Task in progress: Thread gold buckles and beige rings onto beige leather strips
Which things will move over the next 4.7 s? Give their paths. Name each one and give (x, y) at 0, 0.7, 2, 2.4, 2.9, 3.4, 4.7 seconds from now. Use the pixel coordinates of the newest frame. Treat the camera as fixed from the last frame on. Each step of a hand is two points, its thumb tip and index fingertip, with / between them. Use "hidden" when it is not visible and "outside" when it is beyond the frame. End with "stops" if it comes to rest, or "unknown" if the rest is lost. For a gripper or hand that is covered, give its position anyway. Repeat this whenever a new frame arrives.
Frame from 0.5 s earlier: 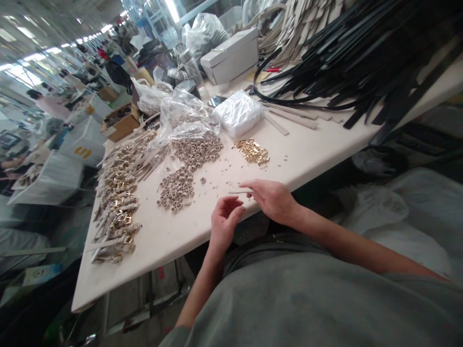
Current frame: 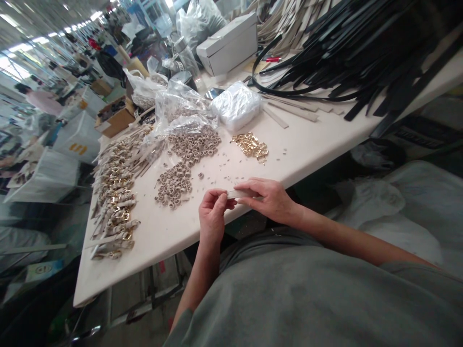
left hand: (225, 194)/(223, 195) (232, 198)/(230, 193) (221, 193)/(225, 200) (227, 198)/(227, 191) (235, 193)/(235, 203) (233, 184)/(235, 195) (201, 165)/(207, 160)
right hand: (239, 198)/(234, 189) (239, 197)/(243, 200) (240, 200)/(241, 196) (242, 199)/(242, 197) (242, 198)/(242, 197) (238, 192)/(235, 190) (250, 185)/(256, 188)

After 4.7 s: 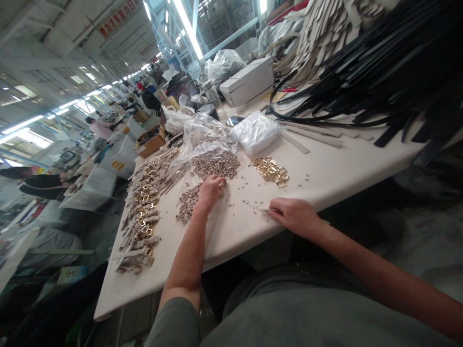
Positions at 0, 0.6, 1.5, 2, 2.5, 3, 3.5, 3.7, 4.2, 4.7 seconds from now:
beige leather strip: (271, 212) (271, 206) (279, 213) (275, 224) (285, 220) (270, 215) (279, 207) (311, 191) (312, 192) (305, 210)
gold buckle: hidden hidden hidden hidden hidden hidden hidden hidden (281, 181) (270, 201)
beige ring: (223, 181) (238, 188) (259, 215) (260, 232) (265, 222) hidden hidden hidden hidden hidden
left hand: (220, 187)/(226, 182) (237, 187)/(236, 185) (259, 214)/(257, 210) (262, 232)/(257, 230) (266, 225)/(261, 220) (264, 222)/(258, 218) (264, 202)/(263, 208) (280, 190)/(279, 190) (281, 188)/(282, 183) (276, 194)/(271, 194)
right hand: (269, 210)/(276, 215) (269, 207)/(275, 212) (267, 217)/(271, 223) (267, 231)/(271, 235) (269, 222)/(276, 230) (270, 217)/(259, 208) (282, 205)/(284, 212) (304, 177)/(302, 185) (303, 177)/(302, 183) (291, 195)/(291, 203)

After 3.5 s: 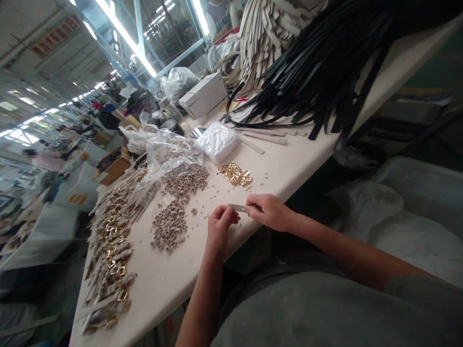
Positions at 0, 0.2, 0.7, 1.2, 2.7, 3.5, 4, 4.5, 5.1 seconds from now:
beige leather strip: (246, 209) (268, 188) (269, 189) (265, 207) (243, 221) (237, 220) (237, 218) (232, 235) (222, 214)
gold buckle: hidden hidden (246, 183) (239, 205) (233, 221) (233, 220) (231, 220) (231, 231) (222, 222)
left hand: (232, 207)/(233, 213) (245, 192)/(245, 192) (248, 189)/(247, 185) (242, 197)/(239, 197) (233, 220)/(234, 218) (230, 217)/(230, 215) (229, 222)/(233, 213) (232, 236)/(231, 230) (222, 225)/(221, 224)
right hand: (248, 206)/(251, 212) (260, 177)/(261, 184) (259, 177)/(261, 183) (251, 196)/(255, 203) (233, 222)/(237, 225) (235, 223)/(238, 228) (233, 219)/(242, 224) (234, 231)/(242, 235) (222, 228)/(226, 224)

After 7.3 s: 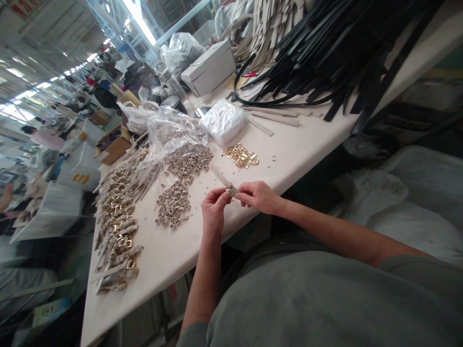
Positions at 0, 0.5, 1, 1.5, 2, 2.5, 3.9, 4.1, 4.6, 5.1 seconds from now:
beige leather strip: (226, 183) (226, 182) (226, 182) (219, 189) (223, 187) (222, 190) (218, 195) stops
left hand: (229, 193)/(227, 191) (236, 198)/(233, 193) (239, 198)/(239, 192) (236, 199)/(232, 197) (238, 198)/(235, 190) (228, 194)/(228, 199) (231, 195)/(229, 194) (232, 195)/(229, 194) (235, 195)/(234, 195) (235, 194)/(235, 197)

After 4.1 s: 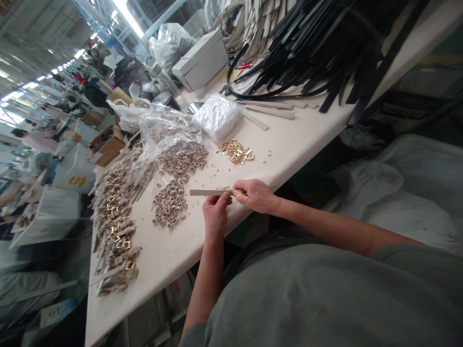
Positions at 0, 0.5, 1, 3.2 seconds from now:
right hand: (234, 192)/(237, 198) (235, 192)/(236, 198) (233, 190)/(238, 198) (276, 117)/(274, 119)

